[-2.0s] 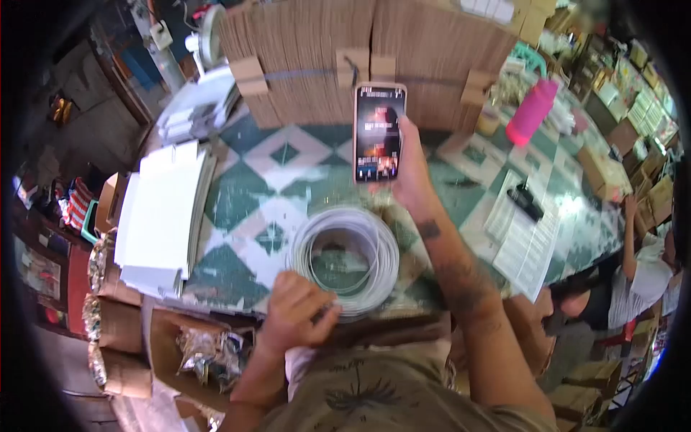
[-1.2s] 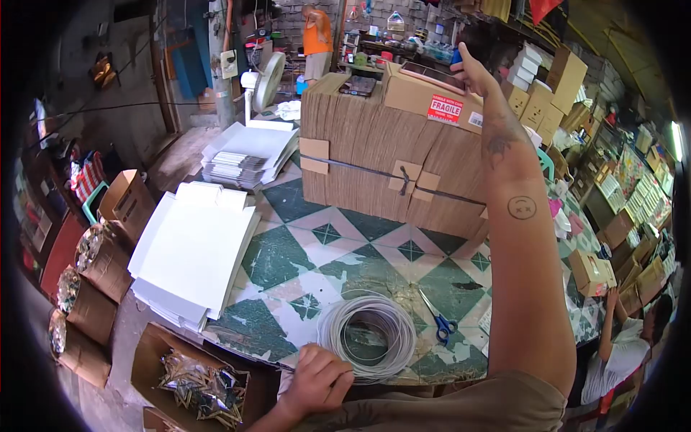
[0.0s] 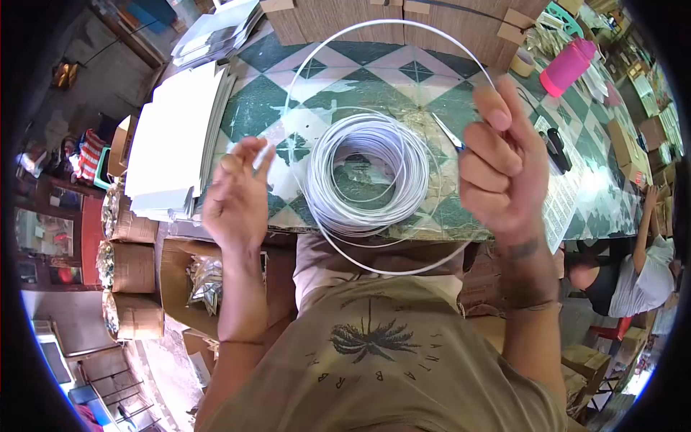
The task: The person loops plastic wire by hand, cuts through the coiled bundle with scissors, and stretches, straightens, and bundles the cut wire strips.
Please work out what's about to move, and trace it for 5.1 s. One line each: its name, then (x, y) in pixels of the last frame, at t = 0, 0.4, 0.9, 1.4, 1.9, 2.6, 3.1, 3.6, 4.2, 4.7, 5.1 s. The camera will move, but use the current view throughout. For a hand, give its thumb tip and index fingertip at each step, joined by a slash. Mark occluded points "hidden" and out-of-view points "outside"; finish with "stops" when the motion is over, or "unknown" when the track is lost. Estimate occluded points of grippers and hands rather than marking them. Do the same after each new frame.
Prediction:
looped white plastic wire: (383, 146) (288, 113) (376, 89) (398, 135) (409, 163) (340, 116) (361, 55) (364, 172) (346, 79) (354, 172) (304, 86)
left hand: (212, 175)/(235, 178) (250, 133)/(277, 134) (231, 101)/(286, 133) (337, 155)/(311, 114) (268, 68)/(332, 123) (255, 141)/(266, 141) (281, 44)/(305, 42) (282, 197)/(291, 156) (271, 58)/(285, 60) (267, 166)/(277, 166) (241, 103)/(256, 99)
right hand: (502, 90)/(512, 124) (341, 42)/(333, 56) (529, 32)/(541, 112) (514, 74)/(533, 143) (498, 130)/(507, 171) (440, 96)/(422, 90) (449, 40)/(440, 42) (472, 175)/(445, 172) (410, 69)/(399, 78) (465, 145)/(470, 184) (366, 67)/(355, 89)

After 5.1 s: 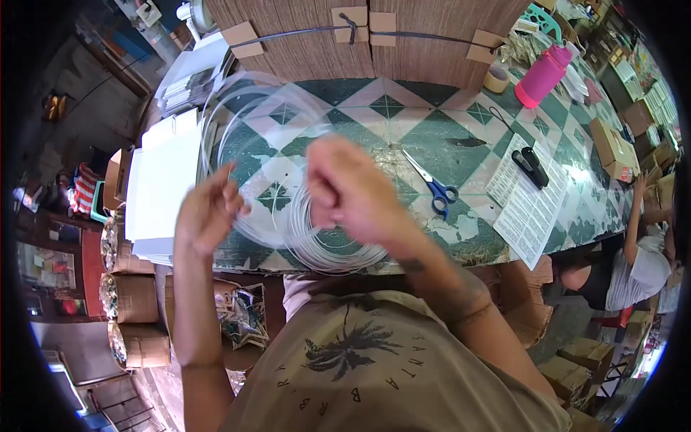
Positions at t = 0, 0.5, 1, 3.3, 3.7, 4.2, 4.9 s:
looped white plastic wire: (272, 160) (321, 217) (283, 252) (299, 170) (310, 209) (315, 193) (277, 242)
left hand: (221, 171)/(234, 165) (237, 258)/(250, 219) (224, 280)/(221, 269) (212, 170)/(205, 188) (227, 201)/(242, 213) (242, 185)/(269, 173) (248, 250)/(245, 241)
right hand: (320, 148)/(312, 171) (397, 243)/(383, 207) (342, 230)/(337, 214) outside (432, 166)/(387, 174) (382, 187)/(384, 185) (308, 206)/(311, 227)

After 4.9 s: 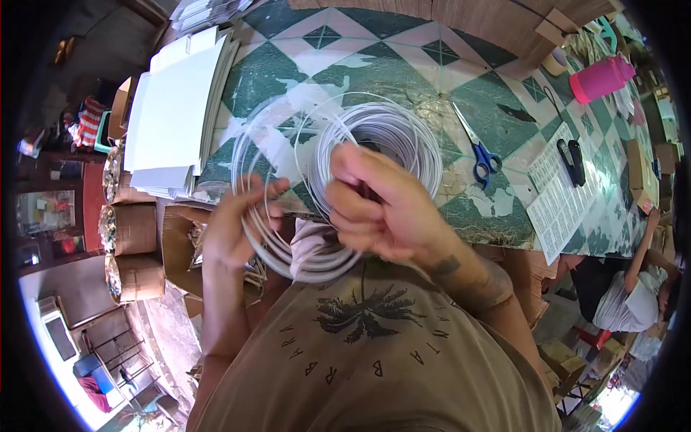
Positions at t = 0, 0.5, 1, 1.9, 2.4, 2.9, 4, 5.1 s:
looped white plastic wire: (302, 186) (402, 155) (334, 125) (361, 130) (399, 122) (388, 179) (331, 199) (420, 121)
left hand: (262, 189)/(259, 178) (303, 159)/(298, 162) (285, 120)/(285, 123) (263, 95)/(297, 75) (332, 107)/(491, 66) (196, 83)/(360, 106) (193, 179)/(280, 135) (324, 38)/(372, 50)
right hand: (358, 148)/(358, 176) (502, 189)/(496, 174) (388, 65)/(373, 80) (457, 183)/(444, 170) (561, 153)/(518, 85) (551, 152)/(459, 96) (497, 142)/(516, 215) (508, 137)/(506, 96)

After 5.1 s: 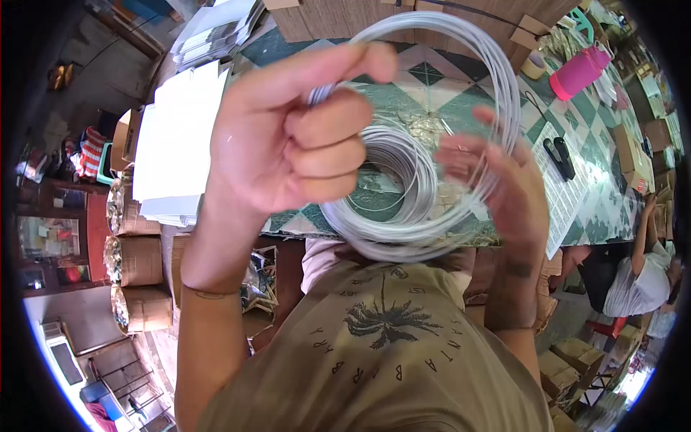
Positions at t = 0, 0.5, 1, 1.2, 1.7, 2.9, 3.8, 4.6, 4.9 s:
looped white plastic wire: (410, 136) (304, 199) (385, 174) (312, 214) (338, 96) (334, 128) (334, 196) (342, 232) (348, 152)
left hand: (335, 78)/(372, 86) (259, 177)/(265, 172) (331, 179)/(392, 118) (266, 227)/(258, 198) (240, 92)/(279, 68) (267, 175)/(324, 187) (285, 207)/(280, 193) (292, 217)/(280, 180) (275, 137)/(290, 117)
right hand: (487, 141)/(482, 107) (348, 146)/(341, 156) (478, 183)/(458, 157) (391, 173)/(390, 197) (425, 120)/(418, 72) unknown

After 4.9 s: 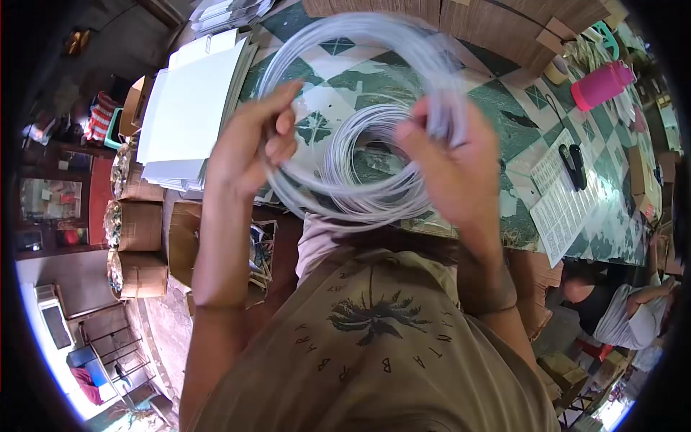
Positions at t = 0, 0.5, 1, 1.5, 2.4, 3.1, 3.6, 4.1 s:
looped white plastic wire: (361, 121) (356, 182) (432, 102) (330, 170) (352, 120) (341, 190) (356, 182) (433, 157)
left hand: (285, 100)/(304, 82) (292, 188)/(285, 168) (341, 74)/(384, 61) (282, 178)/(283, 157) (270, 142)/(280, 109) (284, 198)/(293, 169) (307, 204)/(308, 172) (270, 257)/(307, 220)
right hand: (406, 129)/(413, 112) (453, 180)/(449, 211) (483, 124)/(509, 92) (391, 158)/(396, 176) (412, 163)/(430, 133) (375, 195)/(387, 179) (437, 174)/(425, 168) (481, 156)/(518, 110)

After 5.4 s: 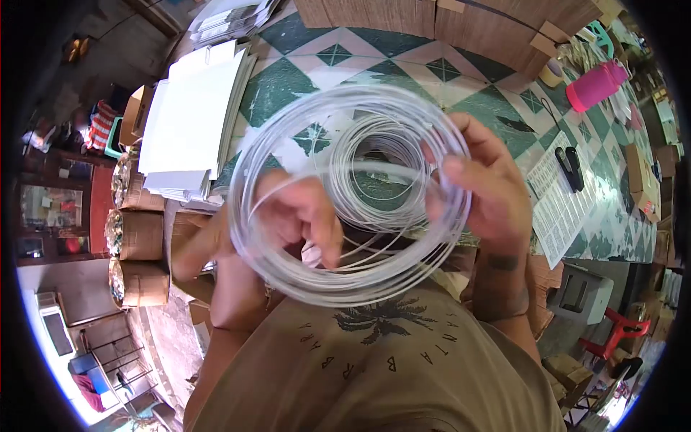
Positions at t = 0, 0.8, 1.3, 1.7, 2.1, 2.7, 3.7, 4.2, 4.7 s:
looped white plastic wire: (351, 194) (351, 164) (395, 176) (360, 217) (391, 212) (405, 208) (417, 197) (382, 217) (238, 239)
left hand: (210, 252)/(305, 181) (208, 207)/(235, 167) (314, 189)/(330, 162) (206, 245)/(302, 172) (235, 194)/(322, 154) (235, 196)/(357, 175) (321, 260)/(367, 207) (269, 199)/(324, 133) (253, 212)/(261, 203)
right hand: (443, 184)/(414, 135) (413, 142)/(435, 75) (499, 163)/(439, 120) (501, 209)/(399, 174) (534, 218)/(434, 199) (552, 181)/(465, 141) (541, 179)/(521, 147) (511, 213)/(512, 191) (186, 337)/(156, 372)

